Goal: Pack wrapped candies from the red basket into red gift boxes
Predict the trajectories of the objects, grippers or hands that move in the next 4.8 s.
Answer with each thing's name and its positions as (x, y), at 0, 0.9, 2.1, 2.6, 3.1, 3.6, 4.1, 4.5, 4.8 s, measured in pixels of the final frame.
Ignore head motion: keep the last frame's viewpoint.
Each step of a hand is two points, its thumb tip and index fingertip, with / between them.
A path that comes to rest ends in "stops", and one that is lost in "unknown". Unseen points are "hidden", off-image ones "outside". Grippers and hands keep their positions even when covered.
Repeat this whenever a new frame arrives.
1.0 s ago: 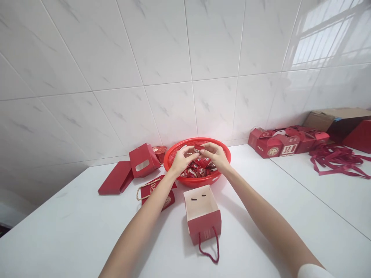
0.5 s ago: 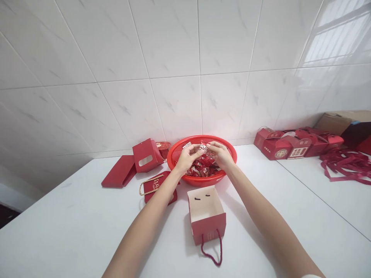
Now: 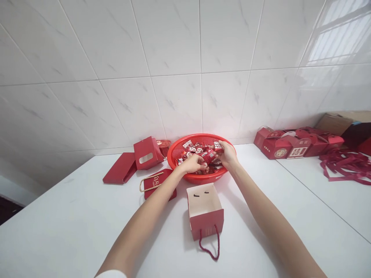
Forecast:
bunch of red and white wrapped candies: (218, 147) (212, 148) (207, 150) (210, 151) (214, 147) (207, 151) stops
left hand: (207, 169)/(204, 168) (199, 146)/(196, 145) (199, 150)/(198, 149) (203, 149)/(200, 150) (198, 151)/(197, 148) (201, 151)/(200, 149) (204, 158)/(202, 149) (200, 150)/(199, 146) (197, 155)/(197, 145)
right hand: (216, 140)/(217, 143) (208, 147)/(209, 147) (205, 147)/(202, 148) (202, 157)/(205, 150) (208, 145)/(210, 146) (201, 152)/(203, 150) (201, 150)/(201, 149) (201, 154)/(201, 149) (204, 149)/(205, 149)

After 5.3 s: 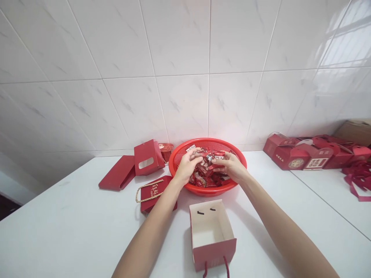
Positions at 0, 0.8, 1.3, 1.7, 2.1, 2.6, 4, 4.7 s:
bunch of red and white wrapped candies: (216, 157) (219, 157) (216, 158) (219, 155) (222, 155) (222, 153) (224, 153) (206, 226)
left hand: (204, 160)/(203, 150) (204, 189)/(210, 187) (205, 168)/(208, 161) (207, 164)/(205, 162) (213, 188)/(217, 175) (214, 185)/(216, 183) (200, 223)/(204, 218) (190, 221)/(200, 207)
right hand: (210, 161)/(211, 156) (213, 160)/(216, 158) (212, 159)/(212, 157) (215, 156)/(217, 154) (220, 153)/(222, 151) (223, 152)/(225, 150) (220, 154)/(221, 152) (205, 197)/(199, 187)

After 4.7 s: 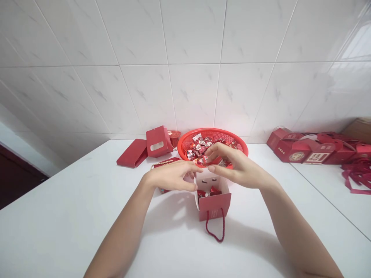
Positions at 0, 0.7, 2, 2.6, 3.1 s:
small red gift box with dark red cord handles: (213, 198) (211, 197) (218, 204) (215, 204) (214, 204)
left hand: (196, 187)/(204, 180) (196, 186)/(206, 182) (222, 203)/(218, 192) (219, 202)/(204, 189) (208, 191)/(205, 185)
right hand: (210, 167)/(205, 161) (222, 196)/(212, 189) (235, 190)/(232, 185) (232, 203)/(237, 214) (263, 195)/(249, 182)

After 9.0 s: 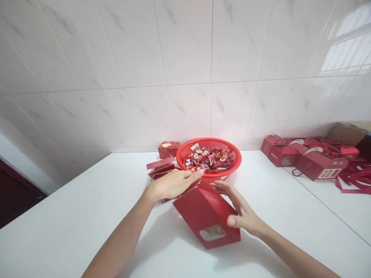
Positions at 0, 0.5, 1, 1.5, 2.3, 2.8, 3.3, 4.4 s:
red gift box with oval window: (209, 216) (208, 204) (206, 206) (220, 210) (210, 210) (207, 207) (206, 203) (206, 203)
left hand: (191, 177)/(188, 175) (203, 192)/(202, 186) (205, 185)/(204, 186) (207, 162)/(208, 167) (213, 176)/(212, 164) (216, 174)/(212, 171) unknown
right hand: (226, 219)/(214, 185) (214, 209)/(211, 191) (212, 212)/(210, 197) (228, 205)/(213, 194) (219, 235)/(207, 196) (228, 181)/(223, 179) (215, 151)/(214, 150) (215, 151)/(215, 148)

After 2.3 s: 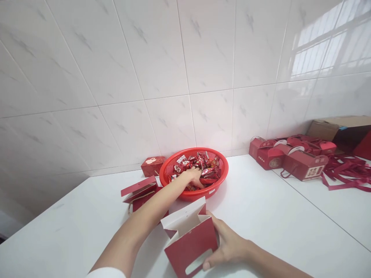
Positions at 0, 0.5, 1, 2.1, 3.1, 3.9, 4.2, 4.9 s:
red gift box with oval window: (192, 242) (188, 240) (187, 236) stops
bunch of orange-red candy packets: hidden hidden hidden (201, 167) (205, 162) (207, 159) (205, 159) (212, 158)
left hand: (203, 191)/(202, 177) (206, 187)/(201, 185) unknown
right hand: (207, 273)/(193, 219) (214, 199)/(210, 195) (201, 163)/(201, 162) (201, 163)/(201, 160) (205, 155)/(206, 157) (206, 157)/(210, 154) (203, 157)/(205, 154) (212, 155)/(212, 151)

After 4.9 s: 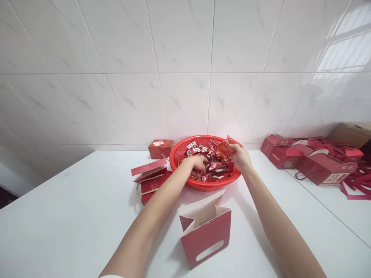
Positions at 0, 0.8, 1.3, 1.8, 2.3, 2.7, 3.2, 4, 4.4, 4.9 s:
left hand: (204, 174)/(207, 168) (214, 173)/(210, 174) (207, 179)/(205, 175) (210, 158)/(209, 155) (224, 179)/(219, 175) (222, 182)/(231, 166) (221, 182)/(224, 178) (214, 155)/(210, 158) (212, 144)/(215, 151) (209, 154)/(218, 145)
right hand: (228, 144)/(228, 140) (223, 147)/(224, 145) (220, 149)/(220, 147) (222, 148)/(223, 146) (230, 144)/(231, 144) (231, 144)/(233, 144) (232, 144)/(234, 144) (232, 143)/(234, 144) (231, 143)/(233, 143) (228, 144)/(230, 143)

